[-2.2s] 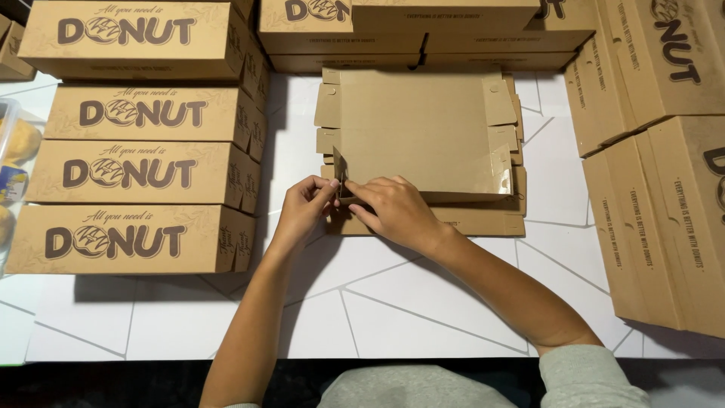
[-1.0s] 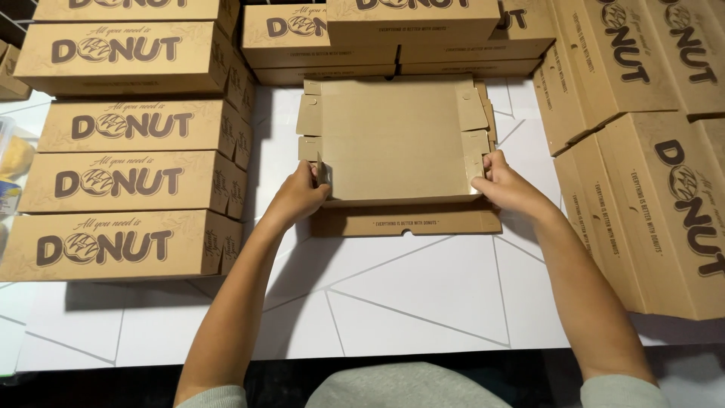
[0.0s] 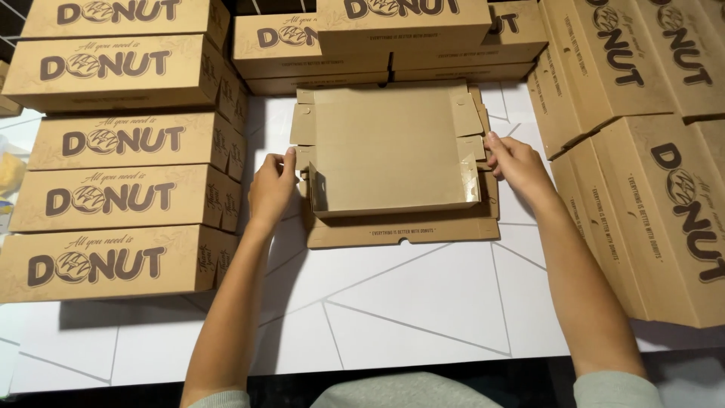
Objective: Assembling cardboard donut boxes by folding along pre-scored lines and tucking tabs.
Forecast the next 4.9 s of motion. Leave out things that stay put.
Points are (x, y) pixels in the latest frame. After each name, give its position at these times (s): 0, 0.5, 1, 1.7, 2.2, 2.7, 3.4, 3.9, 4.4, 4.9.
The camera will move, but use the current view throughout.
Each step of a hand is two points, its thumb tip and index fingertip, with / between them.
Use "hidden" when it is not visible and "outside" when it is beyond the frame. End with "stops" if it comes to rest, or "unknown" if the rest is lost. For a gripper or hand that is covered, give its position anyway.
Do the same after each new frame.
brown cardboard donut box: (391, 150) (390, 150) (390, 152) (389, 145) (401, 145) (400, 152) (393, 143) (397, 136) (392, 130) (396, 127)
left hand: (291, 148)/(289, 166) (322, 145)/(318, 155) (317, 152)/(284, 143) (329, 153)/(282, 131) (328, 109)/(316, 130) (321, 121)/(330, 126) (323, 143)/(321, 133) (329, 134)/(329, 151) (326, 121)/(328, 128) (315, 125)/(323, 139)
right hand: (492, 133)/(487, 152) (452, 146)/(460, 140) (455, 136)/(479, 126) (451, 133)/(455, 117) (471, 105)/(465, 108) (478, 117)/(471, 133) (460, 114)/(461, 129) (461, 119)/(460, 129) (473, 115)/(468, 130) (472, 95)/(465, 112)

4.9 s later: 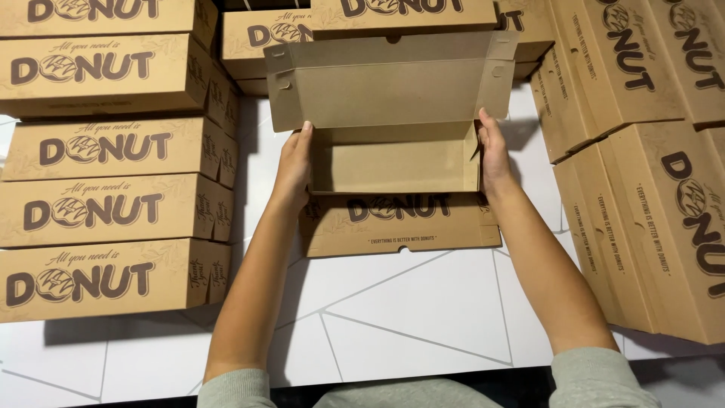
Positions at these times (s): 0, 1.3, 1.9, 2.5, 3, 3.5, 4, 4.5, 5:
brown cardboard donut box: (393, 127) (395, 125) (392, 122) (383, 122) (384, 128) (384, 125) (368, 128) (361, 134) (361, 134)
left hand: (308, 125)/(317, 139) (310, 121)/(307, 114) (323, 116)/(328, 132) (304, 120)/(309, 135) (306, 123)/(314, 134) (304, 122)/(287, 120) (447, 163)/(442, 146) (444, 157)/(440, 151) (435, 158)/(429, 158)
right hand: (474, 96)/(465, 111) (471, 138)/(461, 120) (464, 109)/(455, 115) (468, 114)/(460, 122) (468, 114)/(453, 125) (456, 111)/(443, 129) (437, 120)/(434, 145) (444, 119)/(421, 145) (443, 157)/(456, 173)

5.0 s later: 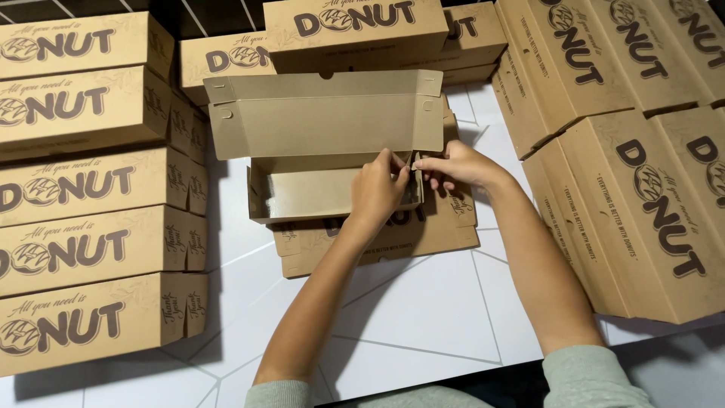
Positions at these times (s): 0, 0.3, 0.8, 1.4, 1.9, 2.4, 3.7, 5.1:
brown cardboard donut box: (331, 153) (332, 150) (331, 150) (346, 147) (351, 145) (362, 145) (367, 145) (365, 138)
left hand: (406, 170)/(401, 170) (408, 169)/(404, 171) (408, 167)/(409, 163) (412, 183)/(417, 167) (267, 165)/(261, 174) (277, 173)/(275, 173) (287, 176)/(286, 176) (285, 174)/(280, 166)
right hand: (414, 168)/(428, 183) (419, 164)/(433, 172) (423, 158)/(417, 169) (422, 163)/(427, 167) (422, 161)/(428, 161) (345, 191)/(339, 183) (311, 186)/(286, 166) (458, 94)/(457, 86)

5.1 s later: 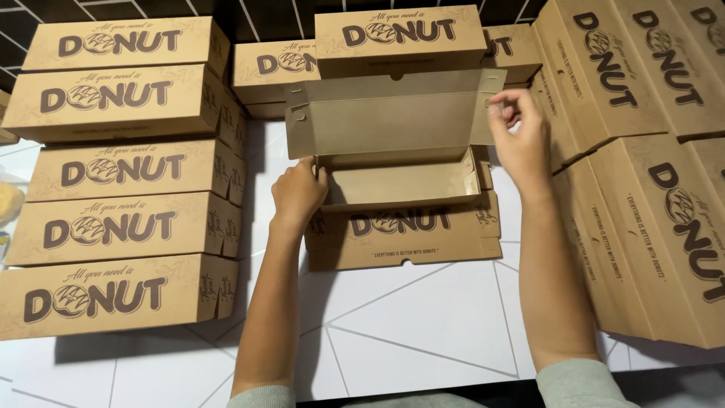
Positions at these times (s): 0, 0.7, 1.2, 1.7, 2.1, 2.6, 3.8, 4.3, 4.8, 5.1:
brown cardboard donut box: (397, 145) (378, 150) (353, 160) (318, 179) (323, 182) (323, 181) (331, 175) (399, 155) (409, 149) (445, 159)
left hand: (319, 173)/(313, 166) (319, 169)/(297, 182) (384, 175)/(376, 161) (407, 177)/(400, 177) (410, 177)/(405, 176) (414, 179)/(409, 178) (428, 189)/(429, 164) (292, 163)/(280, 116) (322, 150)/(320, 130) (349, 161)/(353, 146)
right hand: (492, 109)/(492, 101) (480, 121)/(489, 86) (455, 139)/(459, 93) (416, 178)/(407, 153) (426, 173)/(424, 170) (420, 176)/(420, 173) (422, 175)/(445, 194) (494, 131)/(497, 144) (461, 137)/(459, 149) (397, 171)/(391, 172)

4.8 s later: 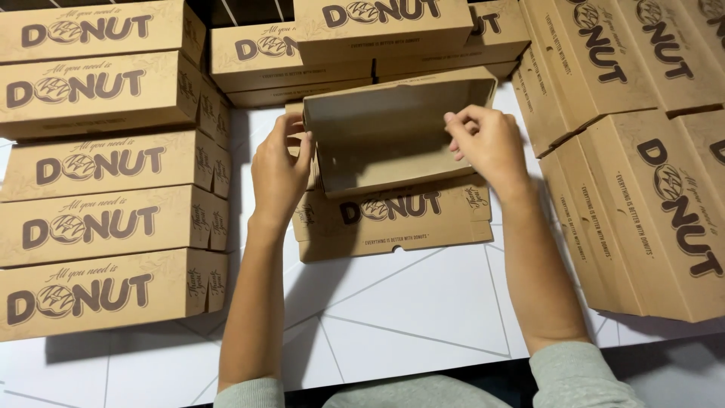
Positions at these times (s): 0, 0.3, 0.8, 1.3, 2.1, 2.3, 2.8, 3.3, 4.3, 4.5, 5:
brown cardboard donut box: (397, 134) (434, 143) (456, 151) (454, 151) (450, 149) (434, 152) (366, 151) (371, 150) (380, 152) (380, 149) (370, 152)
left hand: (307, 137)/(304, 117) (336, 149)/(340, 133) (365, 163)/(367, 156) (364, 166)/(368, 157) (374, 164)/(361, 154) (343, 157)/(328, 125) (269, 142)/(265, 120) (274, 142)/(272, 116) (331, 143)/(303, 124) (323, 145)/(294, 135) (293, 158)/(274, 130)
right hand: (450, 119)/(448, 132) (385, 157)/(380, 158) (379, 162)/(386, 159) (375, 163)/(381, 154) (383, 159)/(378, 146) (379, 169)/(359, 146) (454, 146)/(463, 92) (467, 131)/(466, 99) (414, 144)/(424, 120) (427, 138)/(447, 108) (452, 153)/(445, 122)

